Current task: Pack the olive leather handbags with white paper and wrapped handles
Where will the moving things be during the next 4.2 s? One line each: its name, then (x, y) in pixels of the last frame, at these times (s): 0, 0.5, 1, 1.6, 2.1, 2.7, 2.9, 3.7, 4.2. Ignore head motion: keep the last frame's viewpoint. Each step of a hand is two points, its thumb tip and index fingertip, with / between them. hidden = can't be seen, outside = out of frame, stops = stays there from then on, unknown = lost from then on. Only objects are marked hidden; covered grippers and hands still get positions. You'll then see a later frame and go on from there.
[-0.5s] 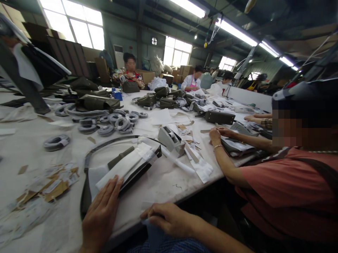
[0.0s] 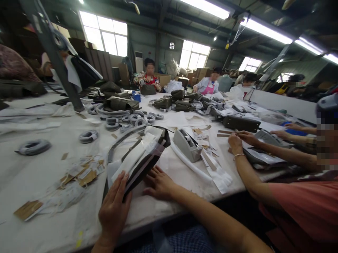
olive leather handbag with white paper: (138, 162) (143, 157) (157, 177) (153, 185) (153, 183) (159, 180) stops
white paper strip: (157, 228) (147, 203) (142, 186) (137, 172) (132, 170) (134, 182) (133, 184) (137, 182) (140, 180)
left hand: (129, 188)/(127, 176) (130, 184)/(132, 173) (146, 201)/(156, 191) (150, 211)/(160, 197) (150, 209)/(161, 195) (147, 209)/(153, 196) (147, 208)/(150, 197) (143, 208)/(147, 193) (154, 216)/(149, 193)
right hand: (141, 194)/(140, 177) (142, 181)/(141, 170) (152, 192)/(149, 192) (132, 155)/(135, 155) (127, 144)/(131, 145) (147, 190)/(138, 193) (149, 194)/(139, 197) (157, 218)/(152, 217) (153, 201)/(145, 188)

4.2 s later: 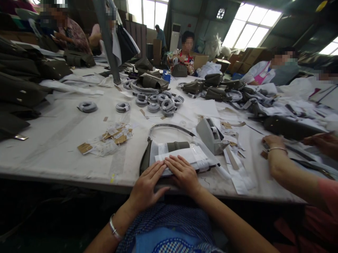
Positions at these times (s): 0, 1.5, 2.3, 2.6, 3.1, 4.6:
white paper strip: (163, 152) (162, 194) (168, 187) (165, 166) (164, 164) (165, 161)
left hand: (167, 185)/(166, 165) (159, 175)/(168, 166) (160, 175)/(168, 166) (160, 176)/(167, 169) (158, 176)/(163, 168) (156, 175)/(165, 166)
right hand: (169, 173)/(164, 161) (167, 204)/(161, 205) (179, 191)/(169, 194) (172, 166)/(166, 167) (165, 161)/(167, 161) (219, 126)/(217, 130)

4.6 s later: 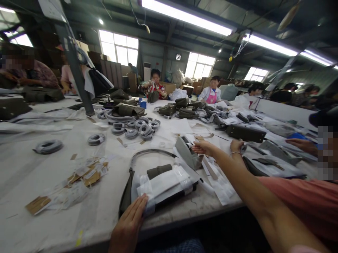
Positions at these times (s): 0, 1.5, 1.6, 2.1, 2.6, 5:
olive leather handbag with white paper: (161, 186) (161, 186) (158, 188) (157, 191) (158, 188) hidden
white paper strip: (146, 191) (147, 195) (145, 196) (145, 200) (146, 199) hidden
right hand: (192, 142)/(191, 146) (188, 189)/(190, 188) (166, 201)/(173, 198) (147, 197)/(151, 191) (144, 188)/(145, 184) unknown

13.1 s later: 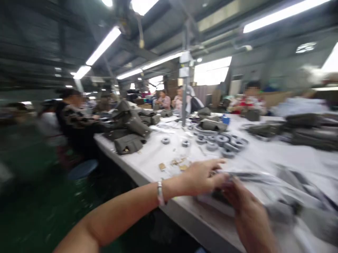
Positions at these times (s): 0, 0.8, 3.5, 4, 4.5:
olive leather handbag with white paper: (243, 197) (238, 193) hidden hidden (236, 192)
brown cardboard strip: hidden outside hidden hidden (252, 189)
left hand: (233, 178)/(231, 172) (225, 157)/(218, 158) unknown
right hand: (232, 180)/(219, 180) (334, 244)/(318, 245) unknown

